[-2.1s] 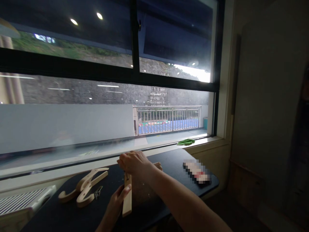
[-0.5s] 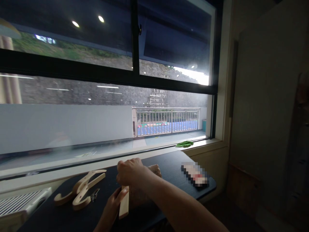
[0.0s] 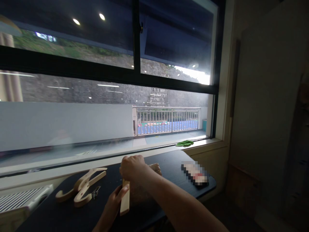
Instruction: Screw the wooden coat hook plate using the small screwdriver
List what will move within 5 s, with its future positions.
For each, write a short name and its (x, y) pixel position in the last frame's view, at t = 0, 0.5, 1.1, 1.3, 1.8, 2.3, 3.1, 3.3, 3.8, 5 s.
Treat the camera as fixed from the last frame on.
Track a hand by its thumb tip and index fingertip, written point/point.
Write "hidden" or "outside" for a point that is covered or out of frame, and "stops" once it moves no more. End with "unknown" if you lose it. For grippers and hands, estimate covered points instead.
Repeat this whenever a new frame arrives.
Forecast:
brown wooden coat hook plate with pale hook: (137, 189) (137, 189) (137, 189) (137, 189) (137, 190) (137, 191) (137, 190) (137, 190) (137, 191) (137, 169)
left hand: (128, 186)/(131, 185) (130, 184)/(132, 186) (129, 185)/(132, 185) (130, 185)/(133, 187) (129, 185)/(133, 187) (129, 184)/(131, 185) (129, 185)/(131, 184) (129, 185)/(131, 184) (129, 186)/(131, 185) (134, 183)/(128, 175)
right hand: (122, 171)/(125, 166) (122, 173)/(124, 168) (120, 171)/(124, 166) (124, 172)/(125, 167) (123, 171)/(125, 167) (123, 173)/(124, 166) (123, 171)/(126, 164) (123, 170)/(127, 163) (120, 173)/(126, 167) (142, 187)/(142, 181)

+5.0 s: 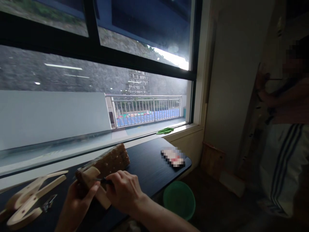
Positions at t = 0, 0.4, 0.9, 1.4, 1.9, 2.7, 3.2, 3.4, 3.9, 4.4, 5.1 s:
small dark-handled screwdriver: (106, 182) (103, 185) (102, 183) (101, 184) (99, 186) (97, 190) (98, 190) (97, 190) (98, 192) (99, 188) (96, 191)
left hand: (100, 184)/(92, 176) (95, 186)/(90, 179) (94, 188)/(92, 180) (93, 188)/(90, 180) (93, 190)/(91, 182) (94, 191)/(93, 183) (94, 191)/(93, 182) (95, 190)/(93, 181) (95, 190)/(93, 182) stops
right hand: (108, 187)/(108, 180) (111, 190)/(108, 185) (111, 187)/(107, 182) (105, 188)/(106, 182) (104, 191)/(103, 184) (101, 197)/(102, 190) (103, 198)/(104, 188) (103, 195)/(104, 188) (105, 197)/(107, 190) (108, 193)/(106, 186) (101, 196)/(103, 186)

